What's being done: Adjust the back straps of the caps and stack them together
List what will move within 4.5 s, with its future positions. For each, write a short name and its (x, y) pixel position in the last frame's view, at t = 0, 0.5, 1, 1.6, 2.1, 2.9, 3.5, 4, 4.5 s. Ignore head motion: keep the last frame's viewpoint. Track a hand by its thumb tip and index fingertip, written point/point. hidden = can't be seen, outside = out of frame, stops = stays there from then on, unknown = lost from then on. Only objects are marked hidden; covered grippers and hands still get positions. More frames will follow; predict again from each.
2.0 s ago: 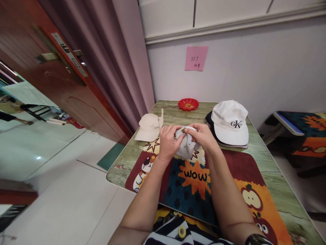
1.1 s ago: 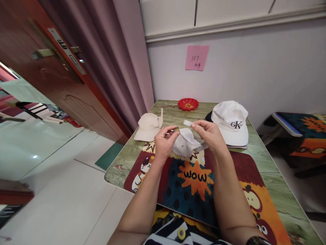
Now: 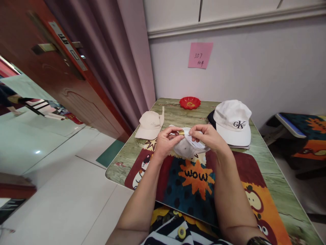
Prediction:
left hand: (186, 137)/(183, 131) (187, 138)/(183, 132) (188, 140)/(185, 134) (186, 139)/(183, 134) (188, 140)/(185, 135) (187, 140)/(185, 135) (185, 136)/(185, 135) (180, 137)/(178, 139) (182, 138)/(178, 140)
right hand: (189, 134)/(191, 138) (189, 134)/(190, 137) (188, 136)/(189, 140) (190, 134)/(191, 137) (187, 136)/(189, 138) (187, 136)/(188, 139) (187, 136)/(190, 138) (195, 136)/(194, 142) (194, 144)/(195, 145)

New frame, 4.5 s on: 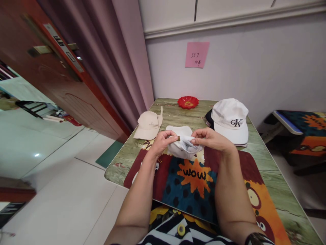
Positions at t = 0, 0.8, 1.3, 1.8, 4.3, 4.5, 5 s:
white cap with small navy logo: (183, 144) (181, 143) (181, 141) (170, 134) (229, 117) stops
beige cap: (148, 125) (148, 125) (148, 125) (148, 125) hidden (142, 119) (163, 118)
left hand: (179, 138)/(176, 140) (170, 149)/(171, 140) (160, 124)/(162, 120) unknown
right hand: (191, 143)/(192, 144) (196, 142)/(198, 143) (202, 118)/(196, 121) (186, 138)/(180, 129) (194, 145)/(201, 134) (190, 143)/(196, 135) (193, 118)/(192, 118)

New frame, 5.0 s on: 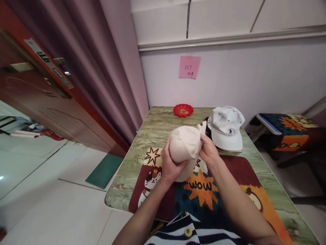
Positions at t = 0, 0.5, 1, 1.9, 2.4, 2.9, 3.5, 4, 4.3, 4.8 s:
beige cap: (184, 148) (191, 156) (195, 159) (196, 163) (189, 163) (189, 161) (185, 164) stops
left hand: (187, 160)/(168, 141) (171, 137)/(175, 143) (178, 144)/(176, 142) (177, 146)/(178, 142) (179, 145)/(179, 141) (181, 145)/(181, 146) (175, 143)/(172, 144) stops
right hand: (197, 132)/(194, 131) (205, 130)/(202, 127) (205, 142)/(205, 145) (196, 143)/(196, 144) (183, 146)/(182, 149) (181, 143)/(181, 147) (184, 144)/(183, 149) (182, 143)/(181, 147) (182, 144)/(181, 148) (181, 146)/(181, 151)

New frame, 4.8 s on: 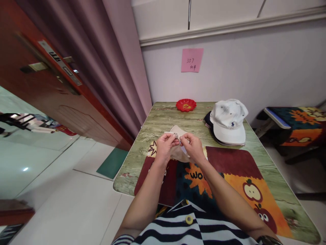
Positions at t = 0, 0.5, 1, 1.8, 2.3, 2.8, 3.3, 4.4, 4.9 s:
left hand: (178, 135)/(174, 136) (179, 135)/(176, 137) (178, 135)/(175, 136) (181, 138)/(179, 138) (177, 135)/(176, 136) (181, 144)/(181, 140) (182, 143)/(180, 143) (185, 147)/(181, 146) (185, 145)/(185, 138)
right hand: (181, 137)/(181, 142) (181, 138)/(181, 141) (184, 140)/(184, 141) (180, 141)/(181, 136) (180, 142)/(181, 142) (179, 144)/(179, 139) (184, 141)/(182, 132) (186, 145)/(184, 147) (185, 142)/(185, 146)

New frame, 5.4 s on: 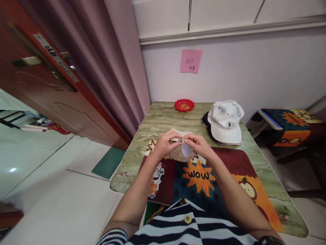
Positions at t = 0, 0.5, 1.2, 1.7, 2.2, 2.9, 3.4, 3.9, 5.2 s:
beige cap: (181, 148) (181, 148) (183, 147) (187, 143) (182, 144) (230, 117) (227, 120) (226, 118) (225, 121)
left hand: (182, 143)/(183, 139) (182, 143)/(178, 142) (168, 146)/(171, 139) (165, 125)/(168, 126) (164, 130)/(168, 126) (181, 150)/(180, 149) (181, 152)/(181, 152) (180, 153)/(181, 152) (182, 156)/(183, 155)
right hand: (183, 140)/(182, 144) (183, 142)/(181, 144) (198, 152)/(191, 149) (207, 130)/(203, 128) (202, 152)/(197, 152) (239, 128)/(240, 128) (237, 134)/(240, 136) (219, 125)/(243, 116) (221, 132)/(239, 122)

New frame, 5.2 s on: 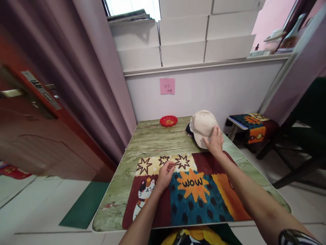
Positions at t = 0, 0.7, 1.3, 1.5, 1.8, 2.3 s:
left hand: (175, 167)/(176, 165) (176, 148)/(170, 128) (171, 150)/(167, 131) (173, 157)/(174, 156) (170, 161)/(170, 161) (170, 146)/(170, 147)
right hand: (204, 137)/(215, 126) (194, 145)/(194, 123) (192, 145)/(191, 126) (195, 146)/(196, 143) (208, 146)/(207, 150) (211, 143)/(213, 147)

